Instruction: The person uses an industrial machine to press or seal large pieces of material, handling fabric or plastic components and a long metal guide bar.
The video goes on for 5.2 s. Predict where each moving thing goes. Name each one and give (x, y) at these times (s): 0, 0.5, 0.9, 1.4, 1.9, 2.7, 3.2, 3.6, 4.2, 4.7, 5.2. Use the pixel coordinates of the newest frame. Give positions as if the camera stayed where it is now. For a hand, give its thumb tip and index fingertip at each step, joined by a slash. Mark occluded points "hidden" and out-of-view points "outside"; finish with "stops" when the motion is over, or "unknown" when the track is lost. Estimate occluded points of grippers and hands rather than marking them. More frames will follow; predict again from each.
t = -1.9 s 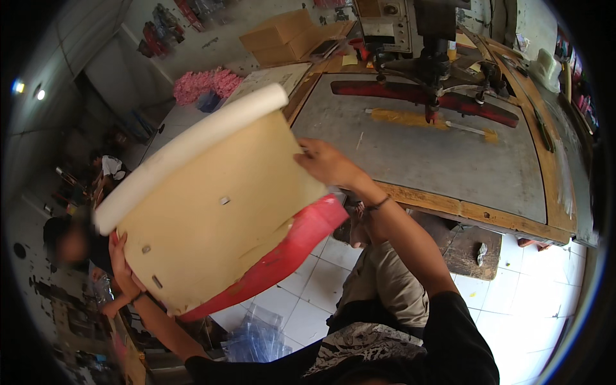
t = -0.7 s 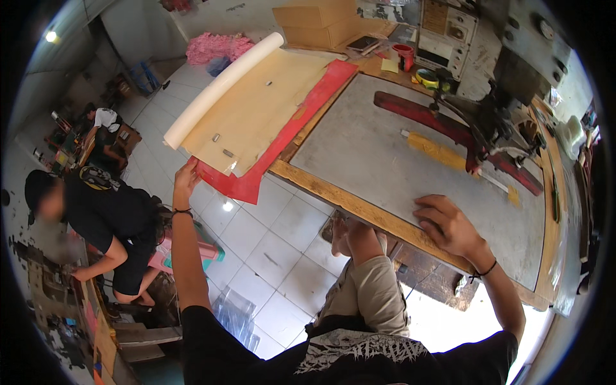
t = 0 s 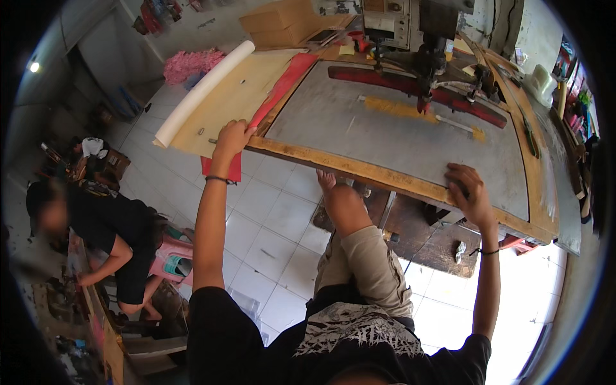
left hand: (254, 129)/(245, 130) (239, 122)/(236, 114) (246, 116)/(239, 124) (325, 60)/(323, 59) (331, 63)/(331, 66) (332, 71)/(331, 74) (335, 68)/(334, 71) (320, 69)/(324, 72) (315, 83)/(318, 77) (313, 83)/(316, 77) (347, 102)/(349, 95)
right hand: (453, 186)/(450, 176) (452, 186)/(451, 176) (470, 190)/(467, 182) (505, 113)/(503, 114) (506, 131)/(504, 133) (500, 132)/(500, 126) (501, 132)/(501, 125) (492, 139)/(498, 141) (482, 144)/(491, 156) (486, 145)/(492, 154) (487, 143)/(493, 145)

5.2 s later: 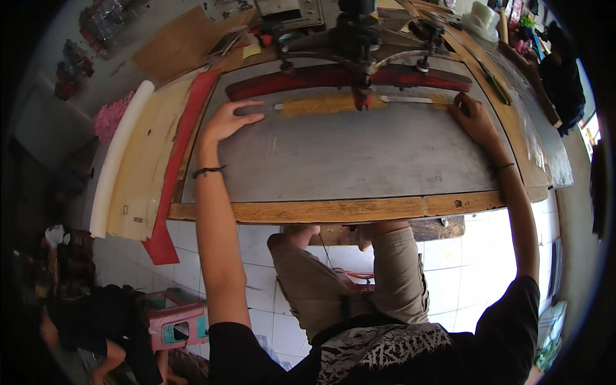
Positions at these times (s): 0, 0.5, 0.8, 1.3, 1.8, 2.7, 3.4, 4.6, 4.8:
left hand: (263, 115)/(264, 104) (276, 114)/(272, 107) (277, 113)/(271, 108) (282, 117)/(252, 97) (247, 120)/(218, 104) (251, 127)/(249, 108) (269, 109)/(265, 107) (278, 111)/(269, 106) (276, 107)/(270, 107)
right hand: (452, 107)/(459, 106) (453, 107)/(458, 107) (454, 106)/(458, 106) (468, 111)/(472, 112) (466, 115)/(467, 115) (462, 111)/(465, 112) (458, 107)/(465, 109) (459, 104)/(463, 104) (458, 103)/(462, 103)

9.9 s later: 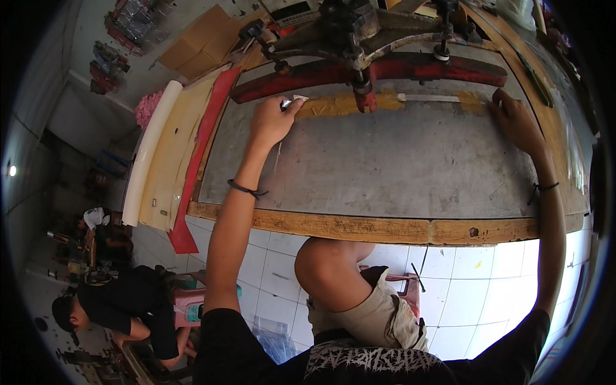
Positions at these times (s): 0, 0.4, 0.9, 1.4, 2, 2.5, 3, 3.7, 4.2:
left hand: (301, 101)/(288, 108) (294, 97)/(296, 104) (291, 96)/(295, 104) (286, 95)/(289, 105) (301, 100)/(300, 108) (301, 98)/(301, 107) (299, 96)/(300, 108) (287, 91)/(289, 111) (279, 105)/(281, 117)

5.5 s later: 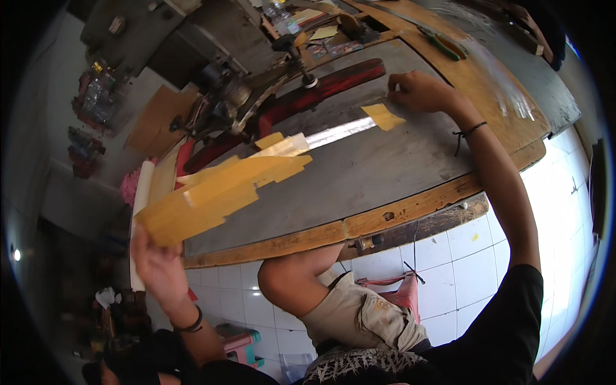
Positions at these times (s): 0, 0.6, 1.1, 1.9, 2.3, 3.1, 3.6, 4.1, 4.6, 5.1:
metal guide strip with yellow tape: (279, 154) (298, 203) (248, 215) (232, 229) stops
left hand: (136, 227)/(147, 223) (230, 224)/(228, 219) (192, 229)/(188, 218) (239, 149)/(243, 146) (262, 147)/(262, 132) (156, 220)/(170, 183) (240, 229)/(233, 172) (238, 204)/(228, 182) (196, 155)/(192, 147) (205, 157)/(199, 148)
right hand: (391, 94)/(393, 89) (381, 132)/(384, 122) (364, 131)/(374, 127) (332, 137)/(335, 112) (336, 116)/(333, 104) (449, 78)/(346, 75) (364, 148)/(247, 154) (385, 37)/(385, 17) (373, 65)/(376, 47) (381, 54)/(383, 46)

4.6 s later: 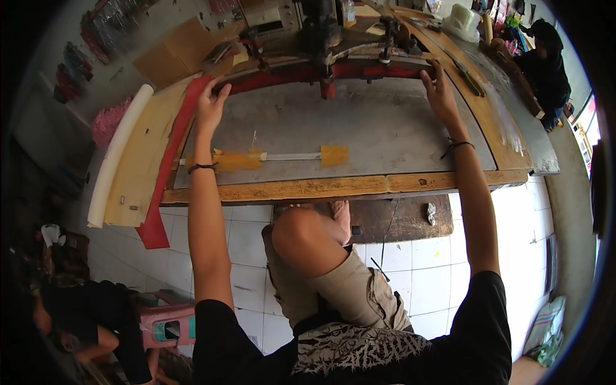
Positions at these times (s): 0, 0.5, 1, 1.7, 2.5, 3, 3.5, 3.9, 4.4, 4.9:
left hand: (227, 83)/(222, 76) (236, 89)/(228, 80) (237, 96)/(227, 86) (236, 93)/(227, 84) (242, 89)/(232, 80) (244, 89)/(234, 80) (242, 88)/(231, 77) (240, 90)/(230, 80) (236, 90)/(226, 86) (237, 97)/(225, 89)
right hand: (422, 72)/(428, 60) (432, 66)/(432, 62) (430, 70)/(429, 69) (430, 81)/(432, 66) (438, 73)/(436, 64) (456, 81)/(451, 63) (452, 88)/(445, 64) (444, 81)/(444, 65) (440, 82)/(441, 67) (425, 77)/(429, 71)

